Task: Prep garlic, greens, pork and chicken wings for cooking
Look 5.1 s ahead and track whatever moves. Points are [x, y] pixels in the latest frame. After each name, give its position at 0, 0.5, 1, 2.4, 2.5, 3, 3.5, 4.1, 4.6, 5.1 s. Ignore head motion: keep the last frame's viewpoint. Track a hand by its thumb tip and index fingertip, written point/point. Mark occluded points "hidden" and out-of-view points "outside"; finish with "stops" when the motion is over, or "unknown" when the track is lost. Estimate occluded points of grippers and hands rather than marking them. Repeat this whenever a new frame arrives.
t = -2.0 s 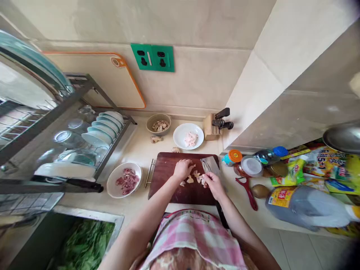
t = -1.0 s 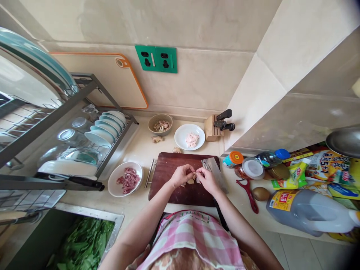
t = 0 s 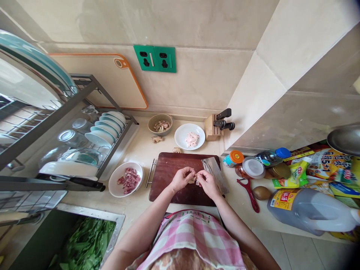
left hand: [197, 173]/[195, 175] [197, 174]/[193, 177] [196, 175]/[194, 175] [195, 177]/[193, 181] [196, 175]/[193, 178] [195, 174]/[193, 176] [192, 178]/[195, 177] [193, 180]/[196, 180] [193, 181]/[195, 182] [183, 185]/[185, 185]
right hand: [197, 175]/[197, 178] [197, 176]/[196, 179] [197, 178]/[198, 179] [196, 182]/[196, 183] [197, 179]/[196, 181] [197, 179]/[197, 180] [195, 178]/[196, 180] [195, 180]/[195, 182] [196, 180]/[196, 182] [196, 185]/[199, 186]

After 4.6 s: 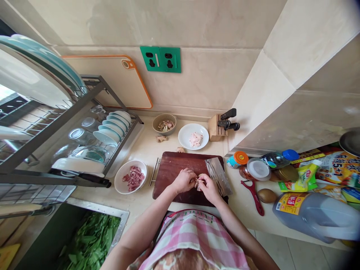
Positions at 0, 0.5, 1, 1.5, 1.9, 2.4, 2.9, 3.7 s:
garlic clove: hidden [186, 183] [191, 186] [191, 185] [192, 184] [192, 182] stops
bunch of papery garlic skins: [199, 187] [200, 188] [195, 191] [195, 190] [197, 190] [196, 192] [196, 186] [220, 186]
left hand: [196, 181]/[198, 181] [186, 185]/[188, 185] [193, 185]/[193, 184] [193, 182]/[192, 183] [194, 188]/[193, 185] [191, 183]/[193, 180] [193, 179]/[193, 181] [192, 182]/[194, 175]
right hand: [199, 180]/[199, 182] [199, 185]/[202, 187] [193, 187]/[192, 184] [195, 187]/[195, 187] [195, 186]/[196, 188] [195, 185]/[194, 189] [195, 180]/[196, 182] [220, 182]/[221, 185]

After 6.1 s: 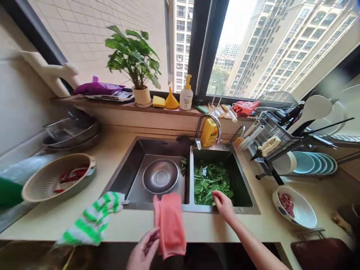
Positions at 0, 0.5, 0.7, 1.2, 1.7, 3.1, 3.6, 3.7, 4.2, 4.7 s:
bunch of leafy greens: [211, 182] [211, 178] [214, 177] [210, 182] [210, 178] [214, 171] [214, 175] [214, 175] [214, 179] [214, 180]
left hand: [160, 238]/[161, 229] [207, 184]/[206, 181] [209, 180]/[206, 176] [209, 192]/[206, 180] [207, 181]/[204, 175] unknown
right hand: [213, 194]/[209, 191] [219, 186]/[213, 179] unknown

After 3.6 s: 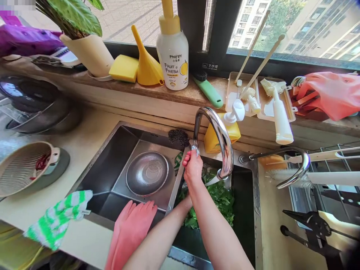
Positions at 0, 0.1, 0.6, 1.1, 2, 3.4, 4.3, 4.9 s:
right hand: [194, 145]/[190, 153] [196, 145]/[193, 154] [200, 173]/[203, 170] [216, 197]/[220, 183] [219, 188]/[225, 178] [214, 186]/[221, 177] unknown

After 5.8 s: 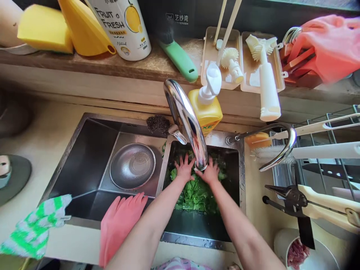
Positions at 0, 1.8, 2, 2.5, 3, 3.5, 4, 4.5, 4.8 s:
bunch of leafy greens: [196, 187] [193, 187] [195, 187] [193, 183] [197, 181] [202, 181] [215, 194] [217, 192] [179, 192]
left hand: [193, 178]/[194, 161] [184, 149]/[186, 134] [189, 150]/[192, 136] [189, 166]/[193, 159] [196, 171]/[191, 166] [196, 193]/[196, 181] [204, 204]/[208, 198] [206, 201]/[209, 199] [162, 206]/[171, 198]
right hand: [198, 172]/[203, 159] [191, 161]/[190, 158] [196, 158]/[197, 153] [192, 167]/[192, 164] [200, 173]/[204, 170] [206, 199]/[211, 181] [213, 205]/[214, 187] [214, 202]/[219, 190] [170, 209]/[185, 187]

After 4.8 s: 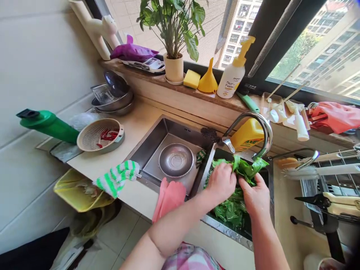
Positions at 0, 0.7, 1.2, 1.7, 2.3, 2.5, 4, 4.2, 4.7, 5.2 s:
round stainless steel bowl: [176, 160] [176, 161] [173, 153] [182, 167] [199, 174] [199, 173] [182, 175] [182, 172] [194, 171] [196, 172]
bunch of leafy greens: [243, 169] [175, 160] [177, 153] [188, 166] [204, 174] [205, 173] [186, 173] [186, 171] [197, 172] [197, 174]
handful of leafy greens: hidden [222, 186] [222, 186] [229, 193] [232, 197] [245, 192] [196, 179] [195, 176] [205, 182] [202, 186]
handful of leafy greens: hidden hidden hidden hidden hidden hidden [220, 192] [218, 189] [242, 192] [256, 187]
left hand: [232, 173]/[234, 173] [164, 158]/[164, 154] [163, 158]/[163, 158] [176, 179]/[173, 175] [188, 185]/[185, 184] [189, 185]/[186, 185] [176, 192]/[170, 188] [178, 189]/[171, 187] [182, 188]/[179, 184] [183, 187]/[179, 184]
right hand: [238, 176]/[242, 171] [181, 165]/[181, 160] [227, 170]/[233, 168] [222, 198]/[223, 185] [218, 206]/[215, 200] [243, 198]/[239, 195] [217, 171]/[223, 164] [206, 199]/[204, 179] [245, 195]/[239, 188] [253, 196]/[252, 193]

